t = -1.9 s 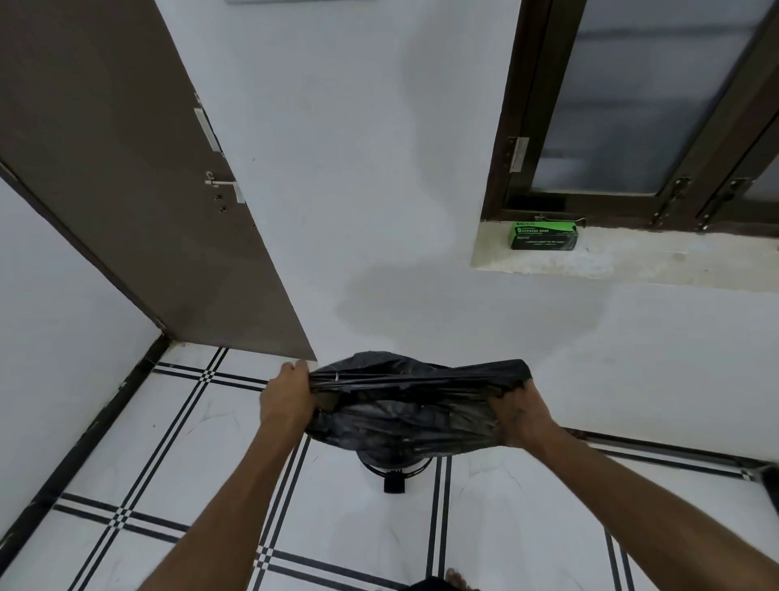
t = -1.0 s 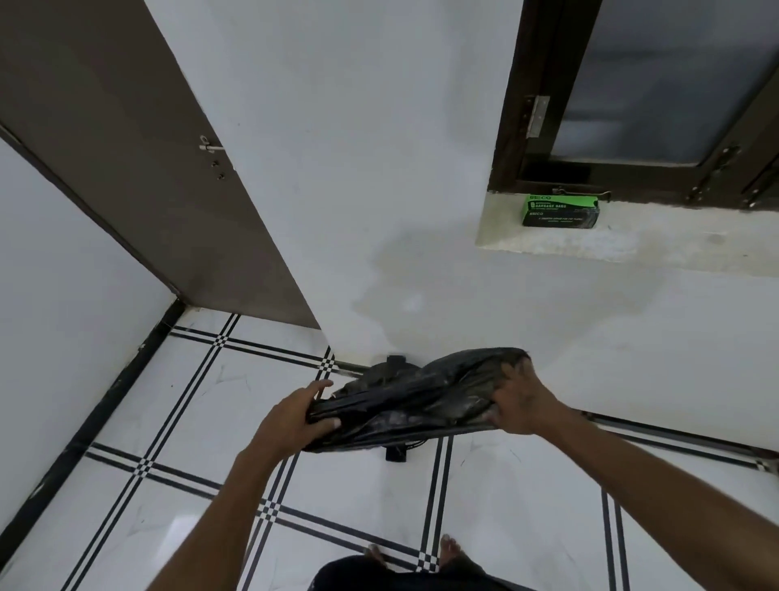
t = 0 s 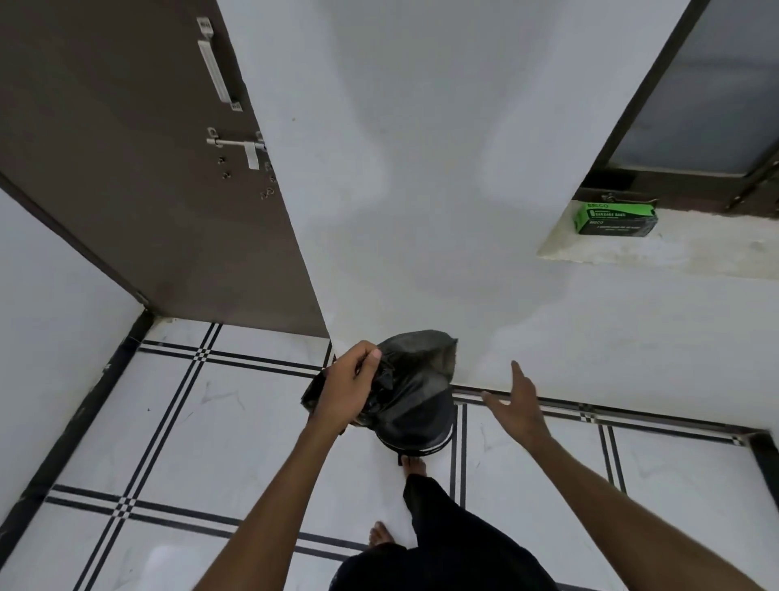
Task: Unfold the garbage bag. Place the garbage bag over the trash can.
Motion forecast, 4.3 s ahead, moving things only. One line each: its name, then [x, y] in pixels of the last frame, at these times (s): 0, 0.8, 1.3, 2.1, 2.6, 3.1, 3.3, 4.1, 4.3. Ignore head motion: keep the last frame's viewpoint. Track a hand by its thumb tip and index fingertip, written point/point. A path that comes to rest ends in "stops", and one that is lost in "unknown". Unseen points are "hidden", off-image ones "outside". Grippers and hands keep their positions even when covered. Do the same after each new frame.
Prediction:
black garbage bag: [402, 380] [382, 387] [383, 404] [436, 441] [456, 421] [425, 419] [417, 415] stops
left hand: [377, 350]/[379, 368] [384, 360]/[378, 383] [330, 414]/[334, 398] [380, 396]/[392, 373] [375, 403]/[383, 404] [398, 414]/[402, 416] [389, 418]/[396, 416] [367, 416]/[357, 407] [376, 405]/[372, 393]
right hand: [482, 395]/[513, 362] [397, 361]/[369, 307] [451, 389]/[457, 384] [509, 457]/[512, 468] [542, 444]/[537, 450] [455, 446]/[452, 439] [433, 435]/[431, 435] [466, 412]/[469, 404] [454, 403]/[453, 394]

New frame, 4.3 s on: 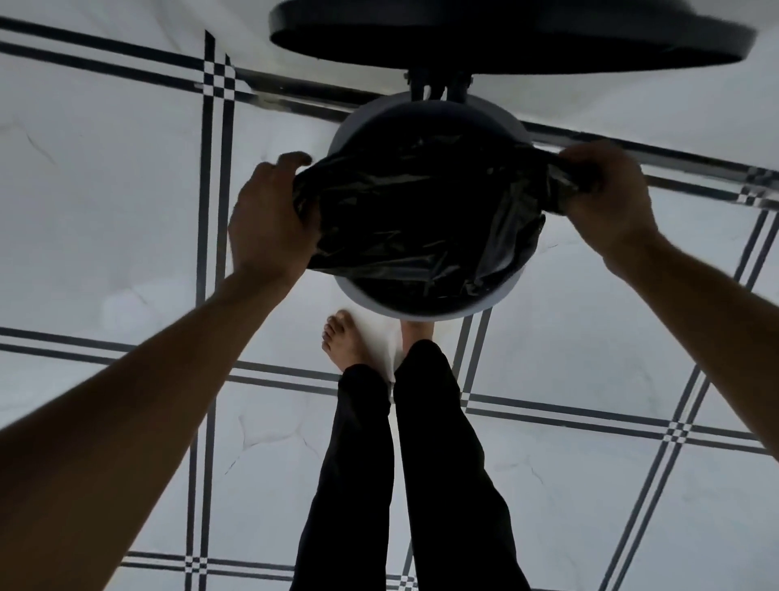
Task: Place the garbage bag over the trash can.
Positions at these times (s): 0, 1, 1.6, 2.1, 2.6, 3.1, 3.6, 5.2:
black garbage bag: [426, 213] [430, 188] [428, 184] [430, 188] [421, 203] [424, 205] [427, 205] [434, 220]
left hand: [316, 196]/[305, 155] [330, 111]/[333, 121] [314, 211]/[300, 200] [327, 217]/[319, 221] [284, 246]/[311, 244] [326, 294]/[314, 268] [325, 262]/[338, 267] unknown
right hand: [553, 193]/[555, 163] [549, 102]/[540, 122] [550, 214]/[547, 200] [528, 277]/[534, 246] [529, 270]/[508, 260] [519, 249]/[498, 271] [567, 227]/[501, 237] [529, 239]/[510, 240]

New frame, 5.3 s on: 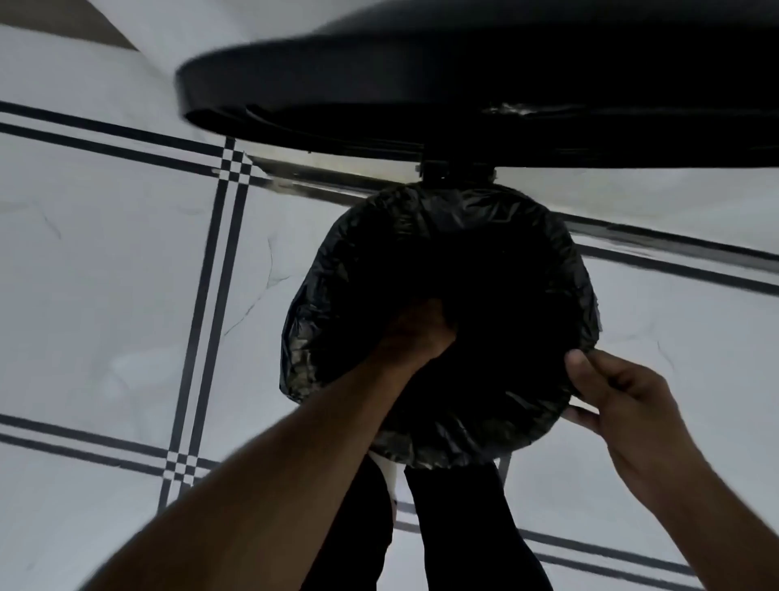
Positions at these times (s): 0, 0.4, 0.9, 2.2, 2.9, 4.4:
black garbage bag: [453, 323] [450, 320] [431, 311] [435, 314] [434, 313] [444, 303]
left hand: [459, 318]/[448, 304] [439, 327]/[417, 277] [519, 269]/[467, 246] [319, 171]/[347, 216] [266, 373]/[278, 368] [328, 400]/[332, 393]
right hand: [567, 350]/[545, 356] [589, 345]/[548, 356] [588, 355]/[547, 356] [539, 170]/[528, 203] [626, 303]/[568, 331] [575, 408]/[548, 388]

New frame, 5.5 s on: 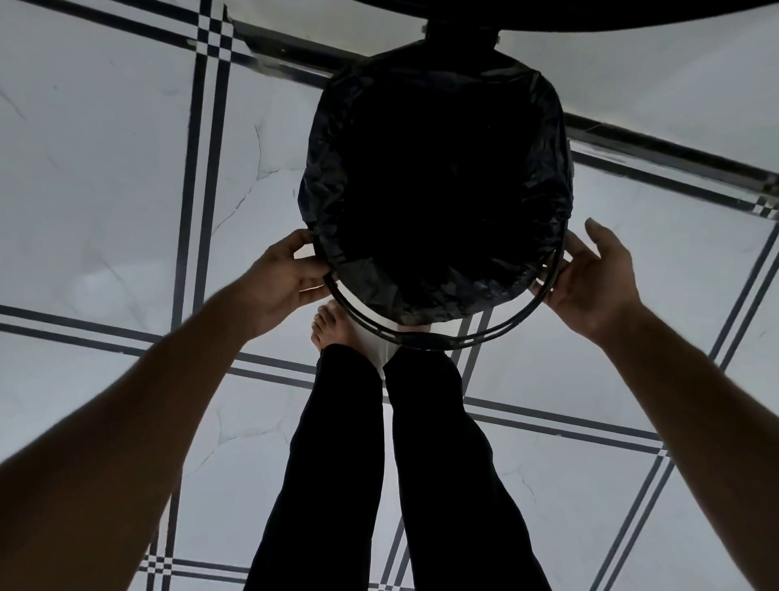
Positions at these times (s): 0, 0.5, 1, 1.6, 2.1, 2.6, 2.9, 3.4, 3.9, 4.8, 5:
left hand: [329, 273]/[336, 243] [318, 250]/[330, 244] [322, 262]/[326, 257] [315, 202]/[323, 209] [307, 199]/[313, 183] [296, 173]/[309, 176] [295, 180]/[308, 182] [313, 157]/[316, 161] [332, 102]/[331, 129] unknown
right hand: [582, 224]/[547, 231] [587, 169]/[554, 186] [554, 190]/[546, 166] [561, 182]/[535, 166] [562, 185]/[553, 167] [593, 182]/[569, 175] [558, 206]/[565, 192] [564, 176]/[565, 170] [556, 105]/[539, 128] [524, 29]/[509, 68] [536, 39]/[511, 70]

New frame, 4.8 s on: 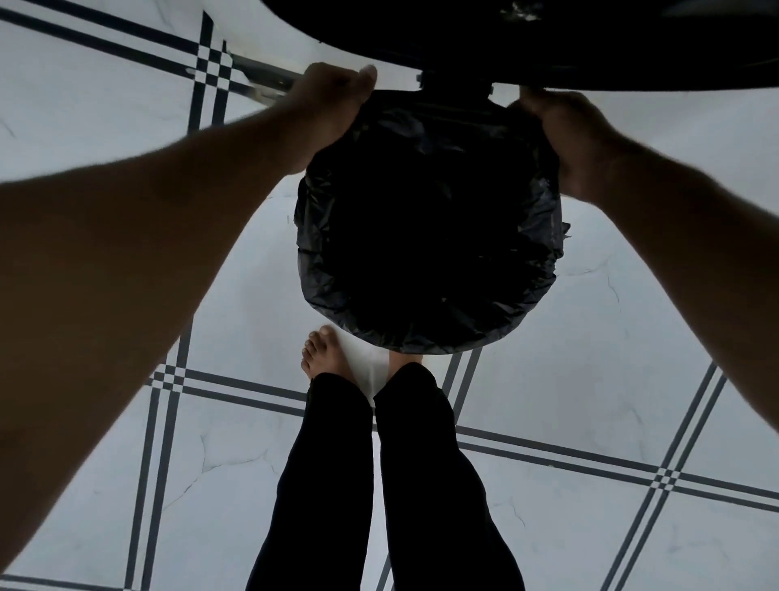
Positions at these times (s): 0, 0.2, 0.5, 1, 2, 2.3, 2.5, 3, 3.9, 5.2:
right hand: [517, 80]/[502, 116] [528, 90]/[504, 119] [577, 136]/[545, 152] [558, 234]/[542, 214] [573, 203]/[542, 192] [568, 185]/[554, 182] [581, 173]/[557, 185] [544, 297]/[527, 295] [552, 305]/[513, 306] [558, 223]/[538, 234]

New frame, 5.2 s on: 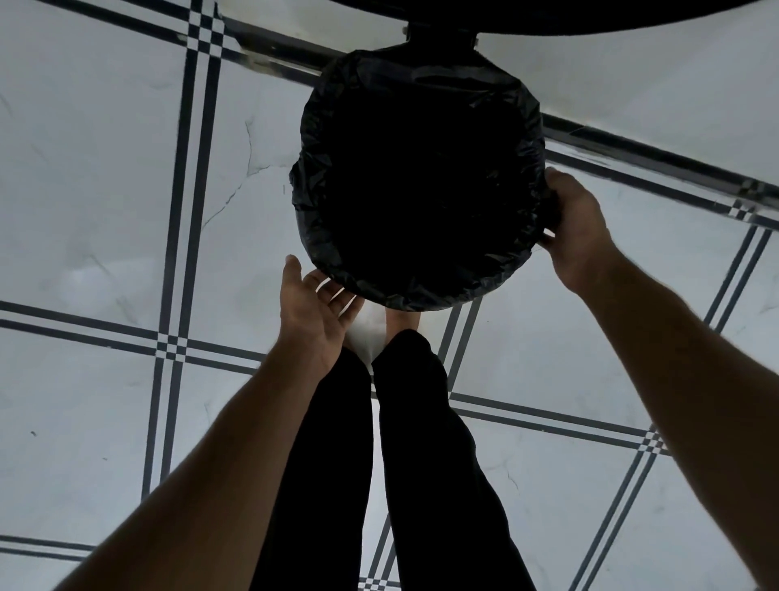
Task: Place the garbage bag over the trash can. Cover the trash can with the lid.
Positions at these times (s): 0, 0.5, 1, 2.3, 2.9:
black garbage bag: [421, 177] [430, 177] [430, 176] [441, 157] [441, 157]
round black trash can lid: [536, 16] [536, 16] [536, 16] outside [458, 146]
left hand: [295, 258]/[337, 262] [302, 250]/[348, 257] [292, 245]/[337, 253] outside [314, 187]/[327, 159]
right hand: [545, 178]/[525, 189] [559, 178]/[534, 197] [574, 152]/[536, 168] outside [601, 250]/[587, 221]

